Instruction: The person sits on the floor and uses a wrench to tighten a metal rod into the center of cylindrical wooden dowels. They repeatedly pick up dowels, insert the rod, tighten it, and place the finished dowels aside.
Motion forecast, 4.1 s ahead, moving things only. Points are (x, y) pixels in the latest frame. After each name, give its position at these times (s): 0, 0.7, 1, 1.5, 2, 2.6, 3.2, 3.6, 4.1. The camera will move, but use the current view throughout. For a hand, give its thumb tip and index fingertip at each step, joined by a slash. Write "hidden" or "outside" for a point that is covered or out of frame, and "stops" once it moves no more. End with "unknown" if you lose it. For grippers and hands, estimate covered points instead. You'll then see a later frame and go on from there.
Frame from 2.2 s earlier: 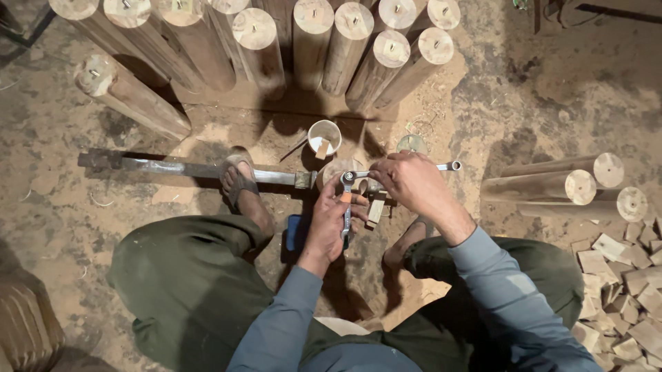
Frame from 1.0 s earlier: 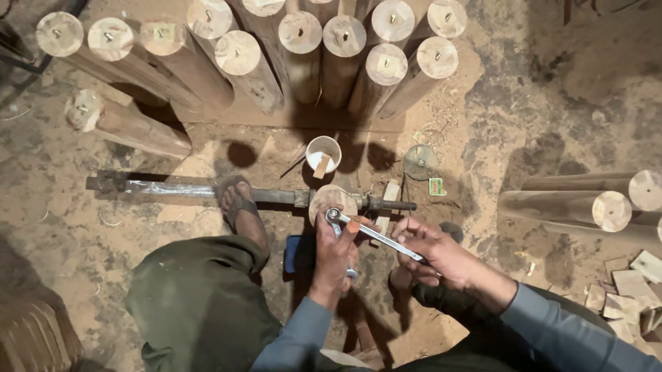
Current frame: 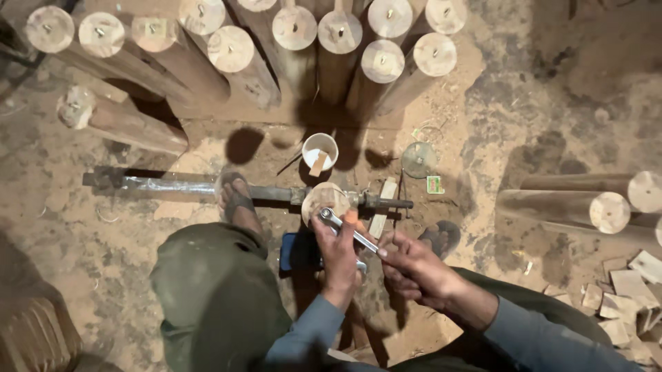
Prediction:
long silver ring wrench: (366, 241) (365, 247) (378, 240) (335, 276) (347, 154) (323, 222) (351, 228) (344, 152) (328, 231)
threaded metal rod: (326, 213) (326, 213) (337, 220) (333, 236) (351, 198) (354, 195) (358, 193) (350, 190) (353, 197)
left hand: (348, 211)/(333, 203) (334, 252)/(325, 238) (342, 231)/(311, 205) (366, 196)/(355, 198) (367, 189)/(346, 186) (369, 192)/(350, 185) (372, 190)/(352, 186) (370, 201)/(330, 175) (380, 213)/(327, 164)
right hand: (381, 252)/(380, 250) (389, 258)/(383, 247) (399, 250)/(395, 240) (293, 346)/(286, 342) (315, 97)/(301, 84) (265, 267)/(261, 258) (323, 285)/(310, 273) (305, 95)/(306, 87) (274, 283)/(260, 273)

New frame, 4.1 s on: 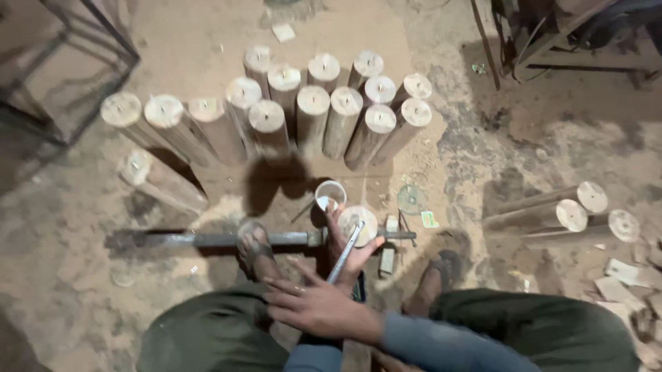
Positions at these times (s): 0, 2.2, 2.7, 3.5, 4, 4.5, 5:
long silver ring wrench: (342, 258) (363, 248) (388, 208) (400, 229) (380, 241) (359, 255) (391, 208)
right hand: (301, 312)/(288, 303) (342, 300)/(333, 292) (409, 177)/(393, 174) (434, 218)/(428, 204) (276, 167)/(270, 162) (333, 324)/(316, 312) (412, 187)/(400, 180)

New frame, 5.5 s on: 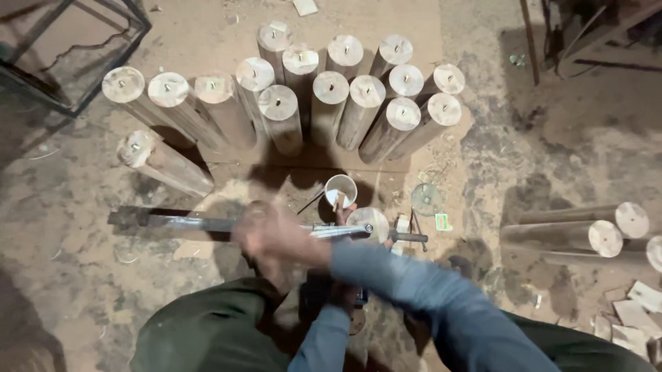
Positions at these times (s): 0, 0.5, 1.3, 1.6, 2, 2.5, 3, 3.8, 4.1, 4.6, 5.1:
long silver ring wrench: (331, 231) (387, 258) (396, 211) (406, 228) (408, 227) (435, 205) (450, 294) (425, 294) (412, 293) (421, 273) (418, 279)
short open-end wrench: hidden hidden hidden hidden hidden hidden (394, 317) (392, 319) (387, 305) (363, 283) (359, 271)
left hand: (389, 243)/(336, 203) (391, 252)/(341, 206) (387, 256)/(341, 212) (388, 262)/(339, 212) (344, 280)/(337, 273) (340, 287)/(338, 286) (382, 315)/(389, 333) (360, 298)/(408, 320) (382, 309)/(393, 308) (363, 281)/(371, 289) (360, 270)/(368, 276)
right hand: (258, 225)/(243, 217) (407, 289)/(399, 265) (422, 170)/(414, 163) (444, 206)/(441, 205) (385, 246)/(390, 229) (418, 207)/(415, 212) (434, 272)/(426, 274) (412, 275)/(407, 283) (406, 266)/(394, 276) (417, 253)/(402, 252) (413, 260)/(397, 259)

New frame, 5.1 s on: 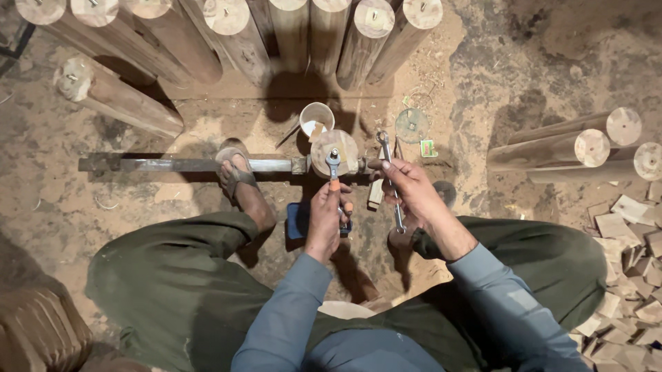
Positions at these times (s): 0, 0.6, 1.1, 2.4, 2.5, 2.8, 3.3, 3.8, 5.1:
long silver ring wrench: (392, 184) (388, 193) (386, 204) (364, 188) (361, 183) (359, 180) (393, 140) (320, 208) (328, 216)
short open-end wrench: (336, 186) (343, 182) (346, 179) (342, 169) (343, 166) (338, 164) (340, 178) (299, 185) (311, 187)
left hand: (337, 184)/(346, 191) (344, 177)/(356, 185) (345, 168)/(360, 173) (347, 160)/(352, 173) (350, 160)/(352, 176) (348, 157)/(346, 177) (350, 175)/(354, 182) (298, 184)/(316, 193) (328, 188)/(322, 180)
right hand: (386, 164)/(371, 167) (389, 173)/(372, 175) (381, 184)/(372, 186) (370, 193)/(367, 210) (371, 184)/(364, 207) (367, 186)/(379, 209) (398, 143)/(402, 161) (342, 211)/(350, 216) (327, 175)/(320, 160)

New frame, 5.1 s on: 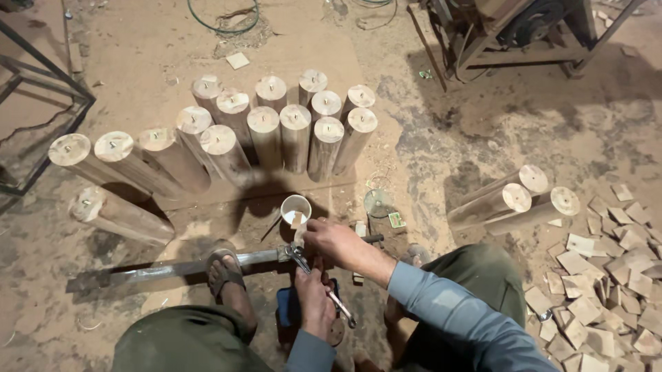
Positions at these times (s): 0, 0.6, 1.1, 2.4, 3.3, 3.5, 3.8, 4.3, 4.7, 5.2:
long silver ring wrench: (324, 289) (319, 284) (318, 287) (316, 280) (315, 279) (316, 279) (316, 280) (315, 283) (317, 279) (268, 235)
short open-end wrench: (305, 266) (302, 267) (306, 273) (300, 265) (298, 266) (298, 266) (298, 267) (297, 269) (301, 268) (271, 236)
left hand: (320, 264)/(314, 257) (311, 262)/(308, 258) (291, 257)/(309, 256) (303, 257)/(304, 254) (301, 258)/(302, 252) (301, 257)/(302, 251) (300, 257)/(302, 252) (299, 259)/(300, 253) (292, 256)/(300, 251) (278, 234)/(279, 244)
right hand: (319, 250)/(311, 238) (317, 252)/(313, 238) (314, 244)/(304, 237) (311, 247)/(308, 238) (308, 248)/(309, 240) (309, 245)/(310, 239) (309, 250)/(305, 238) (308, 251)/(300, 245) (315, 269)/(305, 256) (379, 218)/(380, 220)

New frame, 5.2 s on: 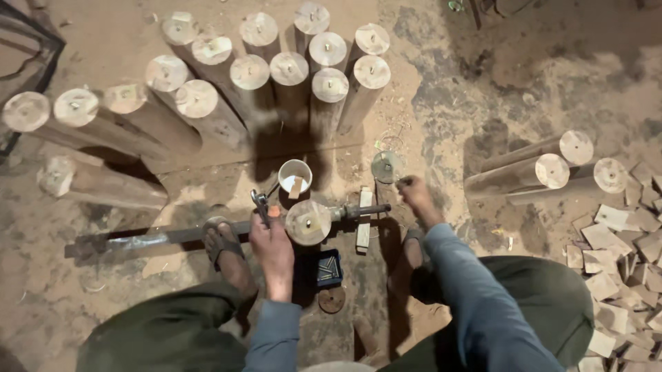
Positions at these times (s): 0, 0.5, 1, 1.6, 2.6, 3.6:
long silver ring wrench: (263, 211) (270, 212) (275, 209) (269, 209) (282, 189) (310, 292)
thin metal clamp handle: (378, 202) (382, 205) (376, 202) (374, 202) (391, 229) (403, 225)
left hand: (274, 210)/(276, 219) (277, 207)/(274, 208) (277, 207)/(274, 204) (276, 201)/(272, 205) (291, 189)/(286, 186) (366, 303)/(365, 301)
right hand: (394, 182)/(395, 183) (378, 170)/(373, 184) (375, 166)/(371, 187) (376, 158)/(373, 165) (394, 242)/(398, 238) (393, 266)/(399, 229)

